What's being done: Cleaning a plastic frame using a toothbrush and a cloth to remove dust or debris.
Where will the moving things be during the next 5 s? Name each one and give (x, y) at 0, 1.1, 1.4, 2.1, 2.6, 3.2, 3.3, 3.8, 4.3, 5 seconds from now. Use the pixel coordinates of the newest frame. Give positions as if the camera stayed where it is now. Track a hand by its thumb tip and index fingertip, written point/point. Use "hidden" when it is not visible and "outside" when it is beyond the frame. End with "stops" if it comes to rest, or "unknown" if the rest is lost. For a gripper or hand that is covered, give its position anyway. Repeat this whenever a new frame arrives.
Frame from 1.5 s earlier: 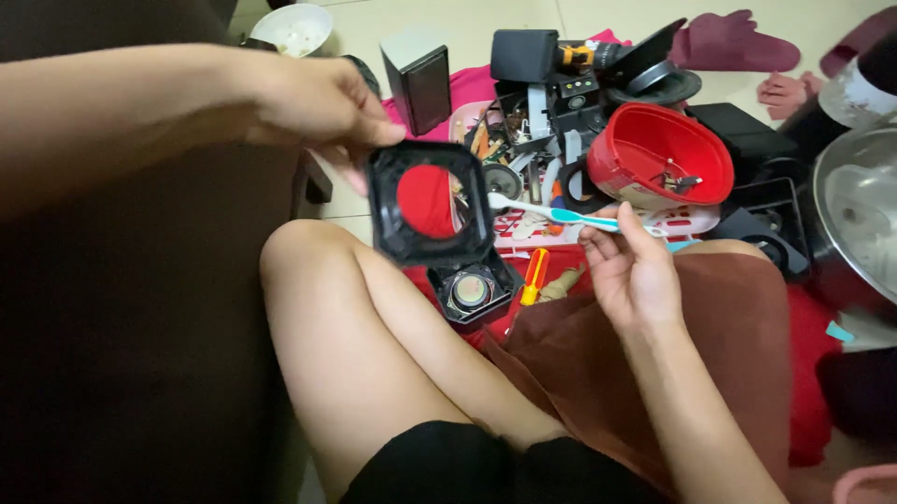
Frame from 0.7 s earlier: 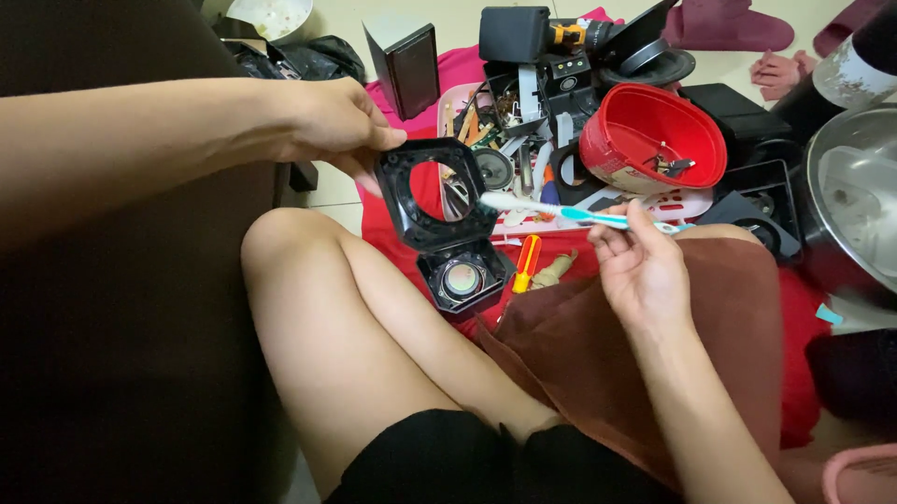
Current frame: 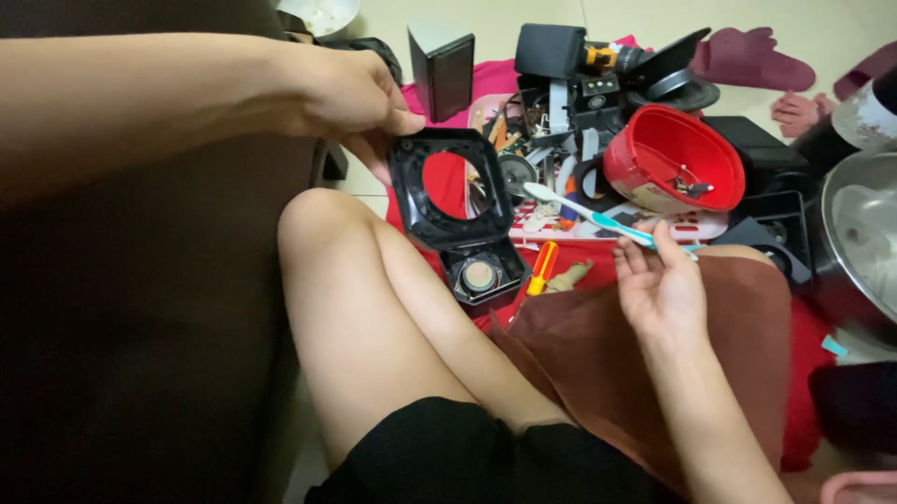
black square plastic frame with round opening: (451, 188) (453, 218) (449, 225) (473, 200) (475, 209) (466, 183) (460, 178) (459, 179) (446, 183) (482, 189)
white and teal toothbrush: (608, 223) (571, 254) (569, 270) (622, 262) (603, 237) (572, 230) (576, 224) (593, 205) (596, 203) (591, 225)
left hand: (420, 128)/(409, 157) (422, 165)/(416, 188) (419, 170)/(408, 194) (443, 134)/(429, 164) (448, 149)/(436, 178) (435, 128)/(425, 149) (432, 123)/(423, 144) (422, 126)/(411, 153) (415, 118)/(407, 149) (450, 131)/(442, 157)
right hand: (667, 224)/(650, 227) (636, 254)/(616, 251) (636, 267)/(621, 260) (690, 259)/(669, 256) (672, 239)/(653, 235) (631, 222)/(614, 223) (635, 216)/(617, 221) (657, 199)/(639, 201) (661, 200)/(641, 206) (658, 212)/(643, 218)

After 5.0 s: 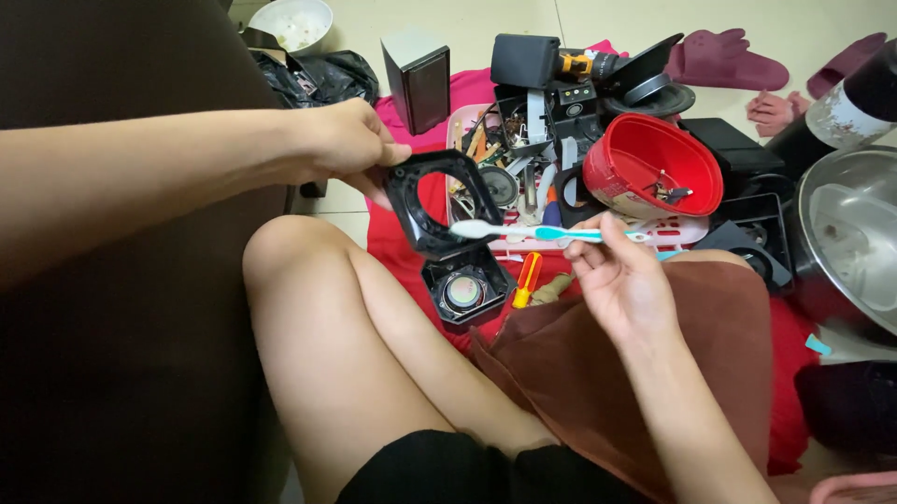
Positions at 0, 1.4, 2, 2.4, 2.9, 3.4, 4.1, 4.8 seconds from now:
black square plastic frame with round opening: (442, 203) (407, 201) (401, 195) (414, 177) (449, 193) (450, 200) (405, 209) (466, 209)
white and teal toothbrush: (551, 232) (534, 230) (517, 235) (543, 212) (524, 193) (522, 213) (502, 230) (549, 215)
left hand: (404, 149)/(399, 174) (370, 140)/(362, 173) (361, 131)/(354, 165) (378, 119)/(369, 147) (412, 139)/(411, 161) (418, 144)/(414, 173) (373, 140)/(368, 176) (440, 149)/(435, 172)
right hand: (612, 217)/(599, 223) (594, 215)/(582, 217) (581, 220)/(567, 219) (604, 205)/(587, 208) (584, 187)/(571, 191) (585, 211)/(572, 212) (570, 219)/(550, 221) (613, 213)/(599, 217)

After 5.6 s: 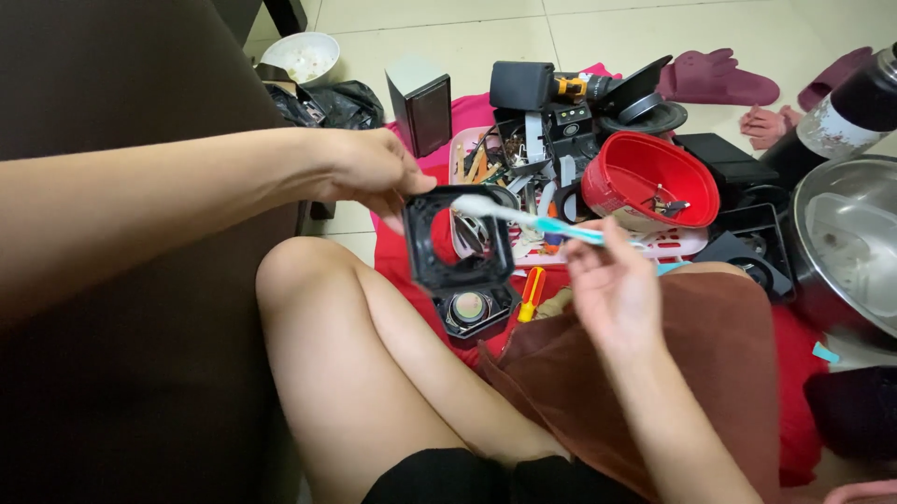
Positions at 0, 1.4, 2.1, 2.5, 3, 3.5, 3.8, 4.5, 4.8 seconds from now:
black square plastic frame with round opening: (457, 238) (456, 233) (443, 235) (384, 240) (421, 207) (432, 214) (412, 220) (457, 220) (449, 222)
white and teal toothbrush: (551, 225) (577, 227) (568, 221) (517, 232) (543, 217) (552, 222) (549, 226) (619, 221) (577, 224)
left hand: (430, 185)/(424, 205) (428, 177)/(428, 196) (408, 178)/(410, 200) (353, 179)/(355, 205) (390, 154)/(383, 181) (401, 159)/(388, 185) (381, 163)/(373, 194) (427, 158)/(421, 188) (421, 163)/(414, 191)
right hand: (613, 219)/(607, 229) (637, 219)/(625, 223) (628, 207)/(614, 213) (580, 212)/(563, 218) (607, 212)/(588, 212) (616, 216)/(593, 220) (610, 216)/(591, 218) (683, 221)/(664, 222) (643, 220)/(622, 221)

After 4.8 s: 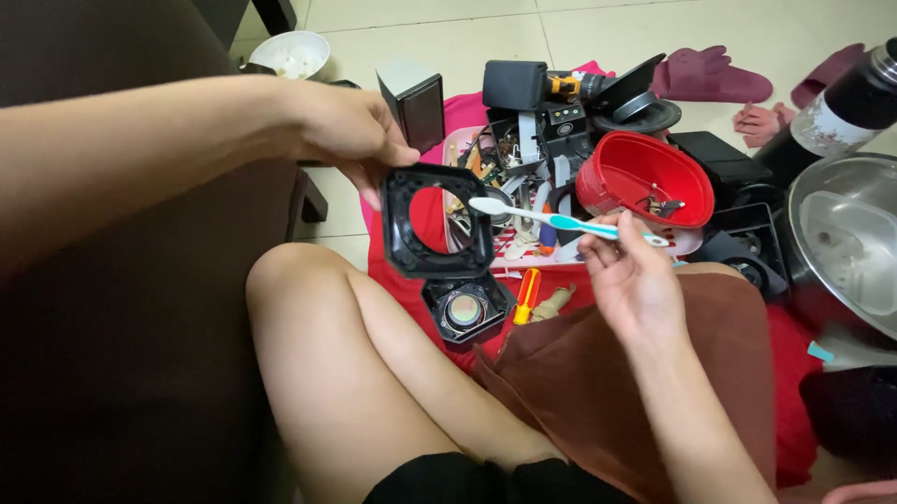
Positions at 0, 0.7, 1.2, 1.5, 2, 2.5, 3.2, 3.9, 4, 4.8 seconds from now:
black square plastic frame with round opening: (437, 221) (375, 225) (392, 214) (392, 222) (430, 223) (411, 215) (367, 207) (433, 201) (423, 206) (421, 202)
white and teal toothbrush: (566, 223) (553, 228) (548, 226) (546, 225) (556, 227) (546, 225) (515, 243) (544, 241) (542, 241) (552, 238)
left hand: (408, 162)/(402, 190) (341, 161)/(333, 195) (357, 156)/(349, 187) (358, 161)/(351, 191) (396, 166)/(394, 188) (376, 159)/(367, 188) (341, 150)/(332, 174) (399, 150)/(392, 175) (390, 154)/(382, 180) (389, 150)/(379, 174)
right hand: (630, 218)/(610, 219) (614, 214)/(597, 217) (610, 217)/(593, 219) (611, 216)/(591, 219) (618, 219)/(602, 224) (609, 219)/(589, 218) (578, 233)/(560, 230) (611, 235)/(590, 234) (607, 233)/(586, 232) (615, 232)/(595, 232)

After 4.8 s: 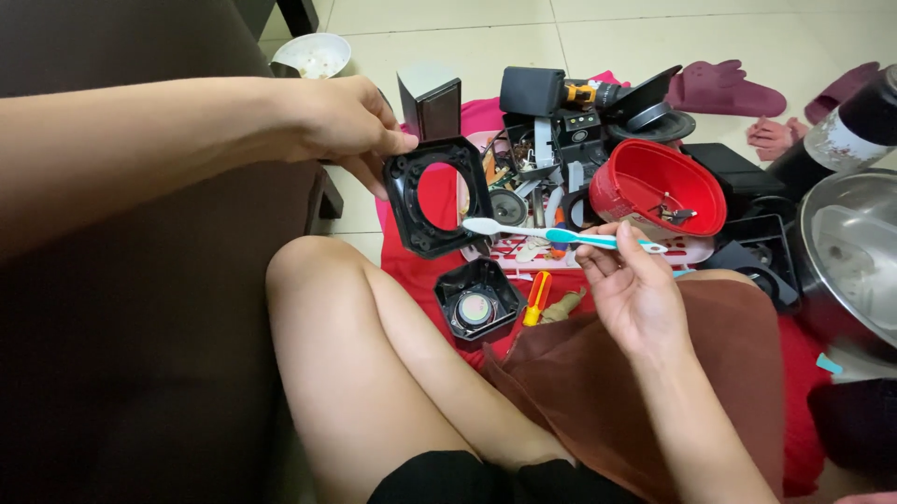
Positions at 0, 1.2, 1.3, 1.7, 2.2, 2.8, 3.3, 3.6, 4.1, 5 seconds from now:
black square plastic frame with round opening: (437, 196) (443, 199) (438, 197) (475, 190) (487, 196) (449, 206) (417, 209) (417, 210) (429, 206) (474, 217)
white and teal toothbrush: (563, 235) (550, 243) (550, 247) (588, 231) (570, 237) (569, 236) (551, 235) (543, 230) (529, 240) (553, 240)
left hand: (408, 145)/(398, 168) (408, 147)/(402, 170) (402, 142)/(394, 167) (442, 140)/(434, 162) (456, 147)/(449, 172) (415, 149)/(409, 175) (385, 150)/(370, 183) (382, 156)/(371, 185) (395, 148)/(390, 177) (454, 160)/(442, 185)
right hand: (627, 229)/(607, 229) (617, 225)/(599, 232) (616, 228)/(598, 236) (656, 220)/(638, 227) (637, 225)/(617, 231) (634, 223)/(615, 230) (614, 225)/(595, 227) (608, 223)/(587, 227) (592, 232)/(571, 235) (616, 230)/(594, 234)

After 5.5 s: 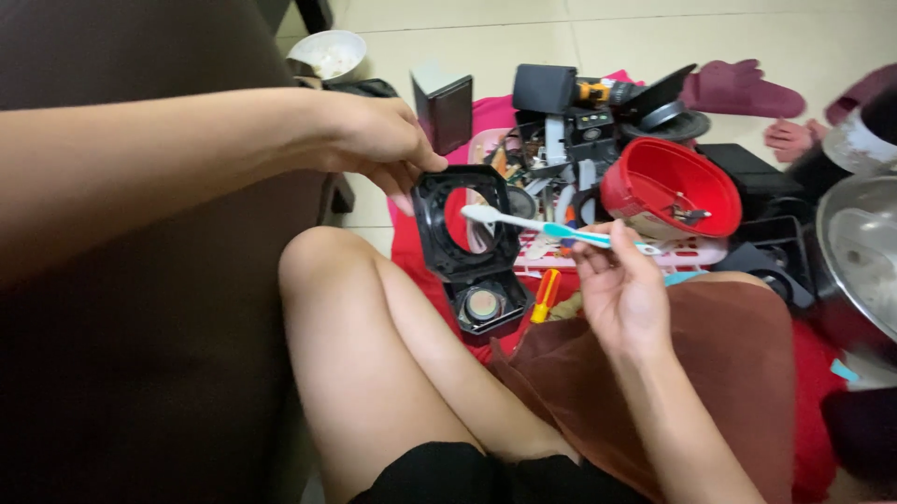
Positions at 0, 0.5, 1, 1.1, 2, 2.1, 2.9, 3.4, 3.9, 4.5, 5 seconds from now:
black square plastic frame with round opening: (465, 221) (427, 220) (476, 224) (478, 225) (422, 241) (429, 237) (488, 233) (474, 238) (448, 227) (478, 234) (439, 231)
white and teal toothbrush: (559, 231) (540, 240) (544, 244) (542, 241) (522, 243) (522, 244) (569, 231) (541, 252) (539, 248) (549, 224) (546, 238)
left hand: (438, 168)/(432, 191) (404, 161)/(396, 184) (456, 169)/(446, 186) (456, 175)/(446, 190) (403, 180)/(391, 198) (410, 176)/(398, 194) (474, 182)/(463, 199) (457, 184)/(448, 199) (430, 169)/(421, 192) (459, 180)/(451, 197) (422, 173)/(412, 193)
right hand: (621, 226)/(607, 231) (604, 231)/(585, 236) (609, 227)/(590, 234) (608, 225)/(587, 231) (583, 221)/(568, 230) (584, 222)/(569, 231) (631, 222)/(615, 227) (609, 231)/(596, 238) (609, 236)/(587, 236) (614, 220)/(595, 225) (616, 226)/(597, 231)

